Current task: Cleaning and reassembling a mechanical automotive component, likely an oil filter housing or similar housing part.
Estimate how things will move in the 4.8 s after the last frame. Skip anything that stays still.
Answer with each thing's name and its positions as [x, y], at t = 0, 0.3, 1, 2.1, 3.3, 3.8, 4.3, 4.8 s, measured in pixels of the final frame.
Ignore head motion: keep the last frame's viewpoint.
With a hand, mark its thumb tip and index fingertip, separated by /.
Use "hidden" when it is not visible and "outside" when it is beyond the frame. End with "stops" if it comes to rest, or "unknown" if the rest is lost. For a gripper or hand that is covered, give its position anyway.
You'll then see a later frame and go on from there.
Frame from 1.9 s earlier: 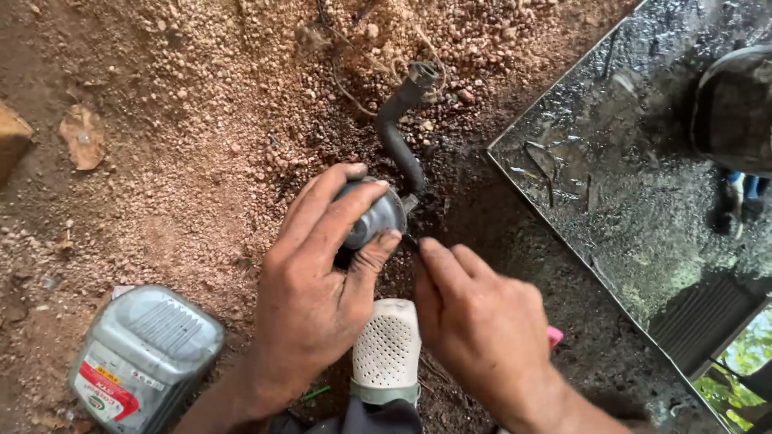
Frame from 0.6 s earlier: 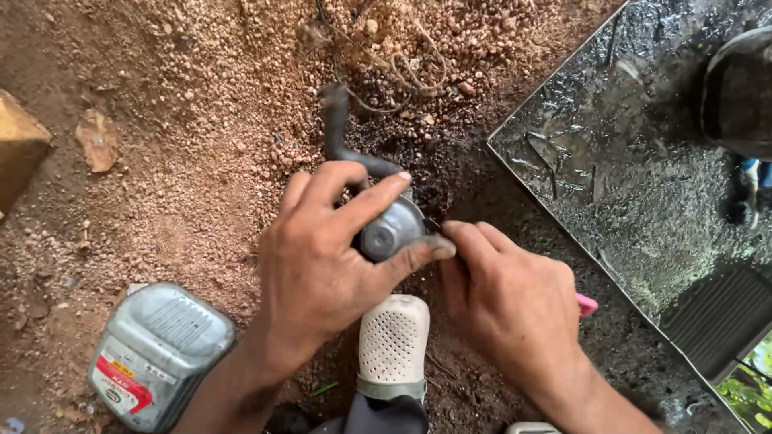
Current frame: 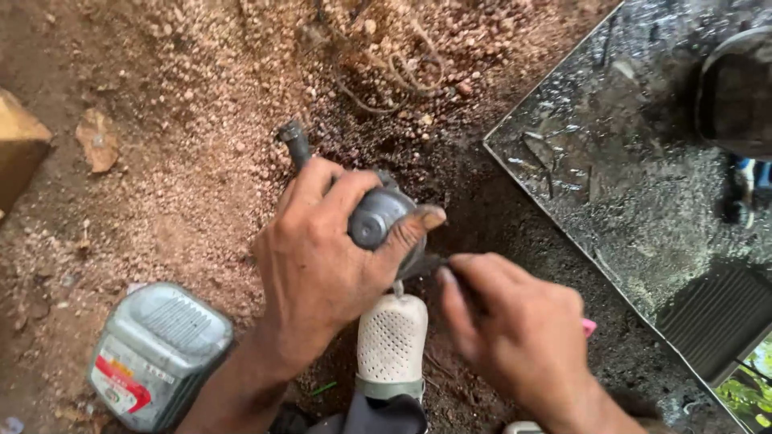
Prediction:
oil filter housing with black hose: [384, 224] [389, 225] [389, 235] [408, 236] [402, 233] [408, 238] [435, 245] [451, 245]
pink-handled scraping knife: [507, 294] [523, 252] [512, 305] [555, 274] [516, 303] [540, 290] [574, 313] [570, 337]
left hand: [430, 224]/[375, 195] [438, 235]/[380, 206] [451, 231]/[430, 216] [447, 213]/[430, 192] [425, 178]/[416, 168] [442, 204]/[409, 188] [473, 216]/[415, 206] [501, 217]/[427, 201]
right hand: [443, 279]/[449, 267] [442, 252]/[452, 240] [424, 311]/[433, 291] [498, 260]/[503, 239] [456, 279]/[466, 261] [456, 275]/[463, 254] [476, 288]/[486, 255] [499, 295]/[512, 274]

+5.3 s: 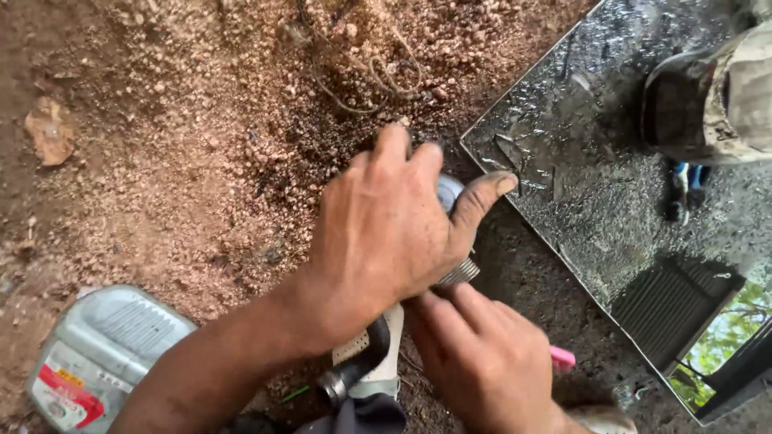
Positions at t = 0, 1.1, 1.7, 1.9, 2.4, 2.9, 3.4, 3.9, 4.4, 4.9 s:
oil filter housing with black hose: [446, 223] [399, 222] [400, 213] [399, 212] [395, 211] stops
pink-handled scraping knife: [489, 325] [462, 246] [451, 223] [449, 213] [467, 235] [437, 224] [433, 217] [406, 231] [417, 232] [435, 240]
left hand: [501, 183]/[419, 171] [490, 134]/[441, 165] [399, 306]/[361, 206] [387, 273]/[366, 214] [384, 268]/[365, 213] [386, 268]/[363, 211] [385, 275]/[359, 214] [378, 268]/[358, 213] [379, 288]/[354, 212] [369, 281]/[359, 213]
right hand: [411, 317]/[420, 296] [464, 261]/[460, 236] [448, 230]/[450, 215] [445, 219]/[449, 205] [443, 220]/[443, 223] [428, 219]/[432, 215] [425, 215]/[427, 209] [409, 260]/[416, 253] [418, 249]/[416, 243] [414, 255]/[428, 247]

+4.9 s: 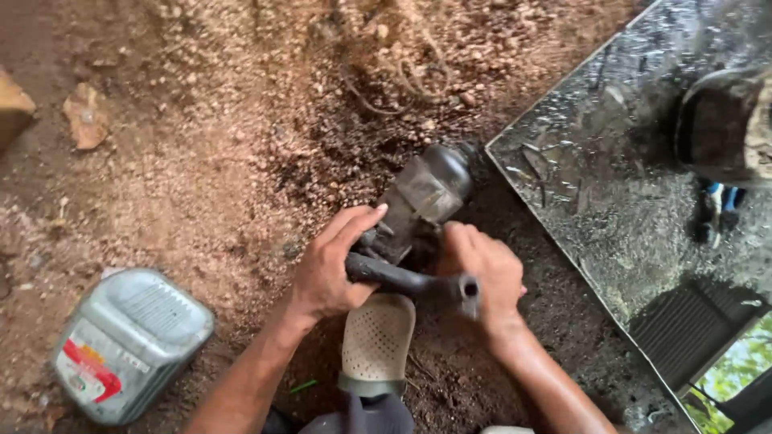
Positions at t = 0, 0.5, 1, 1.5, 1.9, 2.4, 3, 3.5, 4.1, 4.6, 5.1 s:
pink-handled scraping knife: [454, 241] [446, 238] [466, 214] [442, 221] [512, 238] [544, 251] [524, 276] [534, 256] [563, 213] [540, 223] [507, 268]
left hand: [382, 277]/[376, 209] [397, 283]/[376, 213] [366, 294]/[372, 214] [386, 256]/[372, 210] [408, 303]/[383, 225] [398, 275]/[406, 230] [395, 273]/[405, 233] [404, 276]/[405, 232] [406, 268]/[404, 230] [401, 275]/[405, 231] [388, 258]/[404, 228]
right hand: [431, 254]/[446, 248] [444, 241]/[450, 237] [466, 218]/[471, 211] [441, 230]/[444, 221] [495, 232]/[482, 212] [513, 243]/[487, 220] [462, 252]/[466, 241] [485, 248]/[469, 231] [499, 227]/[476, 214] [476, 238]/[455, 218] [444, 271]/[436, 252]

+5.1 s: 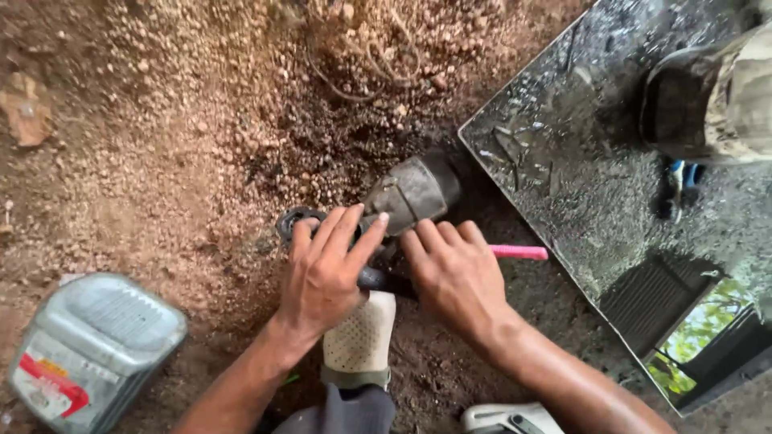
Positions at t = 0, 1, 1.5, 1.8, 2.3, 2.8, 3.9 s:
oil filter housing with black hose: [396, 206] [391, 197] [391, 197] [391, 197] [395, 203] [411, 204] [412, 192]
pink-handled scraping knife: [482, 251] [428, 252] [426, 214] [398, 225] [355, 215] [340, 168] [339, 183]
left hand: [365, 248]/[378, 217] [418, 304]/[406, 229] [386, 234]/[401, 200] [401, 255]/[407, 223] [353, 225]/[349, 207] [370, 208]/[370, 208] [388, 227]/[387, 215]
right hand: [421, 257]/[411, 239] [458, 223]/[455, 219] [408, 225]/[402, 217] [442, 215]/[434, 206] [440, 209]/[422, 176] stops

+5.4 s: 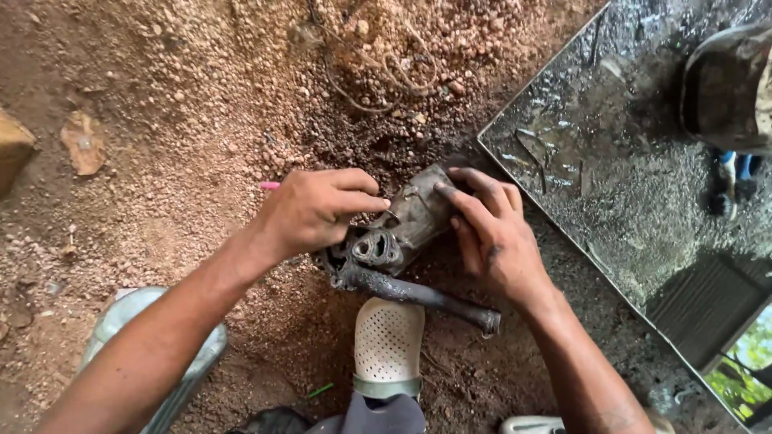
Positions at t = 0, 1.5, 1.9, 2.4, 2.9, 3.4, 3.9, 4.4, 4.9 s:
pink-handled scraping knife: [326, 198] [318, 218] [332, 212] [315, 219] [316, 222] [315, 229] [318, 237] [305, 212] [331, 209]
left hand: [349, 205]/[382, 210] [376, 215]/[375, 205] [395, 208]/[392, 193] [341, 212]/[374, 210] [384, 221]/[381, 208] [369, 227]/[383, 223] [380, 240]/[383, 225] [352, 215]/[368, 220] [383, 237]/[391, 239]

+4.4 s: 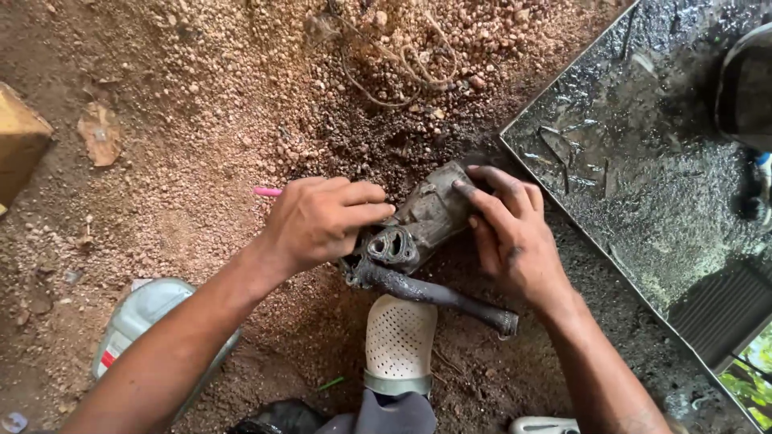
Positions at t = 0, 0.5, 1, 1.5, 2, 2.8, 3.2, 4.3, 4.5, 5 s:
oil filter housing with black hose: [420, 224] [426, 224] [422, 222] [423, 223] [432, 186] [404, 204] [432, 151] [443, 142] stops
pink-handled scraping knife: [323, 204] [349, 202] [342, 193] [345, 203] [441, 235] [511, 241] [472, 229] [457, 206] [464, 196] [446, 214]
left hand: [371, 208]/[387, 214] [401, 232]/[409, 235] [364, 206]/[393, 211] [366, 220]/[395, 223] [428, 245]/[429, 247] [359, 267]/[359, 207] [390, 188]/[377, 162] [391, 201]/[397, 148] [389, 201]/[395, 148] [377, 201]/[392, 146]
right hand: [476, 218]/[459, 189] [479, 217]/[460, 189] [477, 216]/[459, 186] [477, 217]/[459, 187] [466, 246]/[452, 205] [547, 221]/[531, 217] [474, 239]/[480, 218] [454, 221]/[458, 195] [469, 207]/[467, 183] [452, 246]/[445, 208]

